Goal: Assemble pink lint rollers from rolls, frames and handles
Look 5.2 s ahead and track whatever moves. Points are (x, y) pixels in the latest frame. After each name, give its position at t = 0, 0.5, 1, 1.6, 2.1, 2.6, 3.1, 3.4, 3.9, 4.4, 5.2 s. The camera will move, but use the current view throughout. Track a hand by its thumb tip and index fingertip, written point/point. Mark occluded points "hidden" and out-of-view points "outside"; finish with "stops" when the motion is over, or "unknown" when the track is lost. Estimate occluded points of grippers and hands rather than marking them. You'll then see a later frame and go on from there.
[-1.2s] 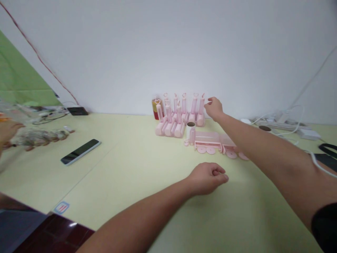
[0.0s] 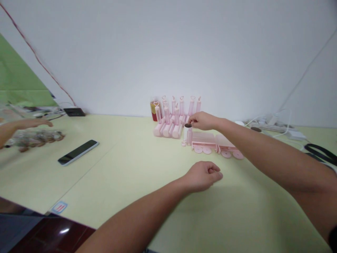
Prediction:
white adhesive roll: (187, 134) (187, 133) (204, 128) (184, 142) (202, 162) (210, 170) (210, 170) (210, 167) (209, 163) (216, 170) (220, 164)
round pink end cap: (207, 150) (207, 150) hidden hidden hidden (224, 168) (222, 168) (221, 165) (218, 160) hidden hidden
left hand: (223, 176)/(220, 175) (223, 176)/(220, 175) (217, 155)/(213, 146) (185, 136)/(189, 137) (209, 173)/(205, 160) (218, 182)/(214, 169) (218, 183)/(215, 169) (219, 179)/(214, 166) (217, 173)/(212, 163) (228, 182)/(220, 170) (225, 169)/(220, 163)
right hand: (193, 125)/(189, 126) (195, 127)/(192, 128) (218, 129)/(218, 128) (211, 165)/(207, 153) (219, 165)/(218, 166) (229, 174)/(227, 169) (229, 175)/(226, 171) (231, 174)/(229, 167) (232, 179)/(232, 160) unknown

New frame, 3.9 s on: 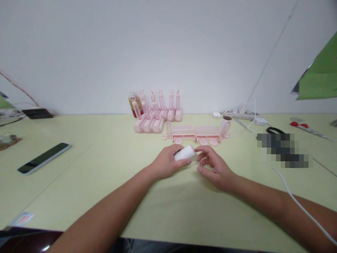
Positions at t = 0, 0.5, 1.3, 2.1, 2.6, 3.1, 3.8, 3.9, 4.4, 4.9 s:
white adhesive roll: (184, 155) (191, 159) (195, 154) (203, 149) (201, 148) (200, 147) (199, 148) (200, 149) (202, 146) (209, 142)
round pink end cap: (179, 141) (179, 141) (179, 141) (180, 148) (181, 154) (182, 148) (185, 149) (186, 150) (193, 149) (200, 149)
left hand: (189, 162)/(187, 154) (198, 169)/(193, 160) (195, 158)/(193, 154) (185, 157)/(182, 144) (185, 158)/(181, 156) (186, 150)/(183, 147) (187, 153)/(185, 147) (188, 154)/(185, 148) (190, 155)/(185, 143) (186, 159)/(187, 152)

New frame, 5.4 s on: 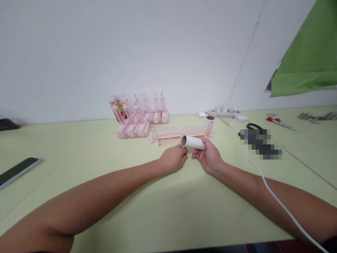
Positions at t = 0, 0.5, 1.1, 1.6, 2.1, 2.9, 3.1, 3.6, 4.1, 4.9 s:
white adhesive roll: (194, 143) (191, 146) (184, 156) (182, 157) (183, 153) stops
round pink end cap: (177, 152) (167, 153) (167, 162) (168, 160) (166, 156) (164, 165) (163, 167) (160, 165) (162, 163) (167, 152)
left hand: (187, 157)/(185, 157) (172, 153)/(171, 154) (174, 172)/(169, 155) (178, 169)/(171, 153) (173, 158)/(169, 155) (167, 165)/(166, 160) (165, 172)/(164, 167) (162, 171)/(162, 163) (164, 166)/(165, 160) (168, 154)/(160, 164)
right hand: (202, 139)/(198, 140) (200, 140)/(196, 141) (191, 150)/(190, 147) (188, 152)/(188, 150) (190, 148)/(190, 149) stops

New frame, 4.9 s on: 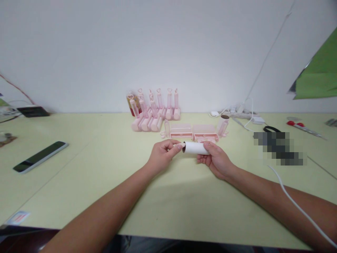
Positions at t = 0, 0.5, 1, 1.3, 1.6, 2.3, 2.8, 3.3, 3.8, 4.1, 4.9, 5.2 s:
round pink end cap: (180, 145) (180, 146) (182, 146) (183, 146) (183, 147) (187, 143) (187, 144) (186, 147) (185, 152) (185, 152) hidden hidden
pink roller frame: (181, 136) (181, 136) (181, 136) (181, 136) (181, 136) (181, 136) (181, 136) (181, 142) (180, 150) (182, 146) (188, 140) (188, 140)
left hand: (182, 147)/(173, 156) (182, 151)/(177, 149) (183, 152)/(178, 150) (184, 153)/(179, 150) (184, 154)/(180, 146) (186, 155)/(184, 141) (178, 148)/(174, 143) (178, 149)/(177, 142) (175, 157)/(177, 152) (175, 150)/(175, 152) (184, 145)/(186, 152) (185, 144)/(186, 153)

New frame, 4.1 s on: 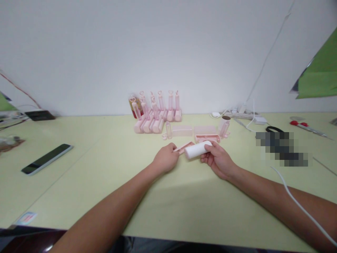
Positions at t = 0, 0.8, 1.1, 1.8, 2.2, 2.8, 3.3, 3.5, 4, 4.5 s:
white adhesive roll: (199, 150) (196, 153) (197, 152) (199, 156) (198, 152) (201, 171) (201, 178) (201, 178) (200, 182) (199, 183)
pink roller frame: (184, 148) (190, 142) (189, 142) (200, 147) (201, 158) (195, 160) (190, 178) (189, 179) (189, 184) (188, 186)
left hand: (177, 151)/(177, 153) (185, 147)/(188, 154) (187, 146)/(188, 155) (192, 154)/(195, 150) (204, 173)/(199, 144) (201, 169)/(197, 150) (197, 166)/(199, 154) (195, 164)/(200, 157) (197, 162)/(202, 161) (197, 160)/(202, 160)
right hand: (205, 146)/(205, 144) (203, 149)/(203, 144) (203, 149)/(203, 141) (213, 147)/(200, 145) (206, 156)/(199, 146) unknown

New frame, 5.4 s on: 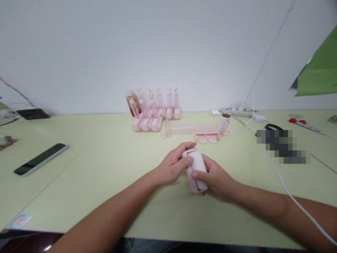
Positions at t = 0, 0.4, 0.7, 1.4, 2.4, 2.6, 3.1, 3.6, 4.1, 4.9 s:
white adhesive roll: (200, 170) (204, 155) (201, 157) (200, 154) (201, 157) stops
pink roller frame: (191, 174) (196, 160) (195, 163) (199, 164) (204, 168) (204, 168) (204, 168) (204, 168) hidden hidden
translucent pink handle: (168, 129) (168, 129) (168, 129) (170, 127) (218, 154) (214, 157) (218, 155) (224, 160) (227, 166) (230, 168)
pink heart-shaped hanging loop: (164, 134) (164, 134) (164, 134) (168, 129) (188, 151) (188, 156) (191, 154) (195, 162) (196, 166) (198, 168)
left hand: (192, 159)/(196, 147) (175, 143)/(175, 140) (166, 136)/(162, 128) (171, 132)/(167, 132) (186, 143)/(181, 147) (191, 145)/(186, 150) (197, 158)/(196, 150) (199, 166)/(202, 166) (200, 170)/(202, 170) (206, 174)/(206, 176)
right hand: (192, 172)/(189, 162) (196, 158)/(196, 151) (195, 159)/(195, 152) (197, 161)/(198, 155) (208, 154)/(204, 151) (206, 160)/(202, 155) (212, 155)/(206, 151) (211, 160)/(204, 158) (212, 165)/(204, 163) (215, 169)/(207, 165)

